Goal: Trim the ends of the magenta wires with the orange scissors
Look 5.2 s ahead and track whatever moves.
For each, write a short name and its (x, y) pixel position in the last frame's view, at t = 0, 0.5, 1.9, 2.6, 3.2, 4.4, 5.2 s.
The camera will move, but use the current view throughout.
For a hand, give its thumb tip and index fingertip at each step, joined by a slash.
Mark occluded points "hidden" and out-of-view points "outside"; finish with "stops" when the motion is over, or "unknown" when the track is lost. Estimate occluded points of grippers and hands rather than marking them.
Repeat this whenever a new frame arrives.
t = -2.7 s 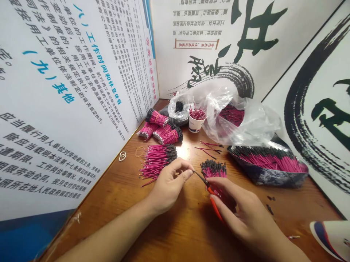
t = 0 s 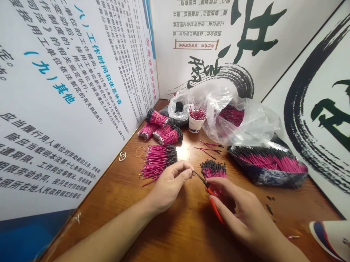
left hand: (194, 171)/(193, 176) (193, 170)/(193, 177) (193, 170)/(192, 175) (195, 170)/(192, 176) (195, 170)/(192, 178) (194, 169)/(192, 177) (168, 156)/(169, 158)

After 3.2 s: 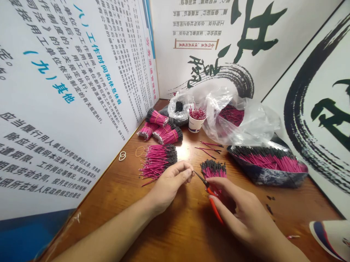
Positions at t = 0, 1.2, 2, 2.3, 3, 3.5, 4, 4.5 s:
orange-handled scissors: (211, 195) (212, 194) (215, 194) (220, 185) (220, 182) (219, 183) (223, 184) (224, 187)
left hand: (194, 170)/(191, 177) (194, 169)/(192, 177) (168, 156)/(169, 157) (175, 162)/(178, 163) (201, 184)/(205, 180) (203, 182)/(203, 181) unknown
right hand: (213, 197)/(206, 187) (214, 197)/(208, 187) (216, 192)/(209, 182) (220, 183)/(216, 173) (220, 178)/(216, 170) (219, 180)/(215, 171) (222, 179)/(220, 168) (221, 182)/(220, 170)

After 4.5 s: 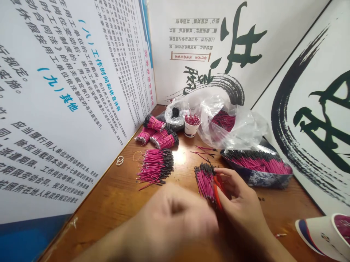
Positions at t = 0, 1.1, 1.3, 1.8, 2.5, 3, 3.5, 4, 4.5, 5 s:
orange-handled scissors: (217, 189) (203, 196) (202, 195) (202, 195) (202, 196) (202, 195) (202, 193) stops
left hand: (202, 191)/(178, 217) (189, 172)/(189, 175) stops
right hand: (214, 185)/(213, 173) (205, 197)/(199, 183) (206, 197)/(199, 183) (205, 196)/(198, 183) (206, 197)/(198, 183) (206, 197)/(199, 185) (205, 196)/(197, 184) stops

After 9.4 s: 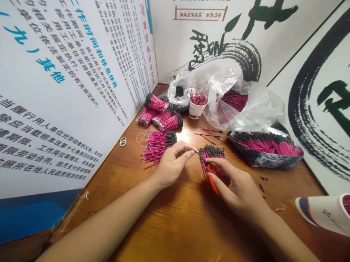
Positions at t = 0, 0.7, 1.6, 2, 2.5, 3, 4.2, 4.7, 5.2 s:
left hand: (195, 151)/(196, 154) (195, 150)/(196, 155) (195, 150)/(196, 154) (194, 151)/(197, 156) (194, 151)/(197, 156) (195, 151)/(197, 157) (193, 150)/(197, 156) (169, 135)/(171, 136) (164, 137)/(170, 137)

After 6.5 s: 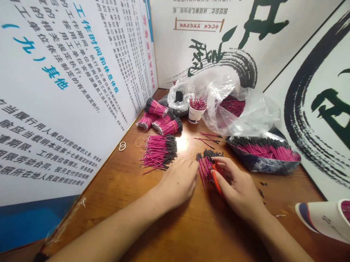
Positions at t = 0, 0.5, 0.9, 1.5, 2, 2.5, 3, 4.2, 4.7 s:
left hand: (193, 174)/(196, 175) (193, 171)/(193, 173) (190, 154)/(194, 159) (193, 156)/(194, 157) (192, 156)/(195, 158) (193, 156)/(195, 159) (194, 156)/(195, 159) stops
right hand: (213, 171)/(210, 161) (212, 173)/(208, 162) (211, 180)/(208, 167) (210, 180)/(206, 168) stops

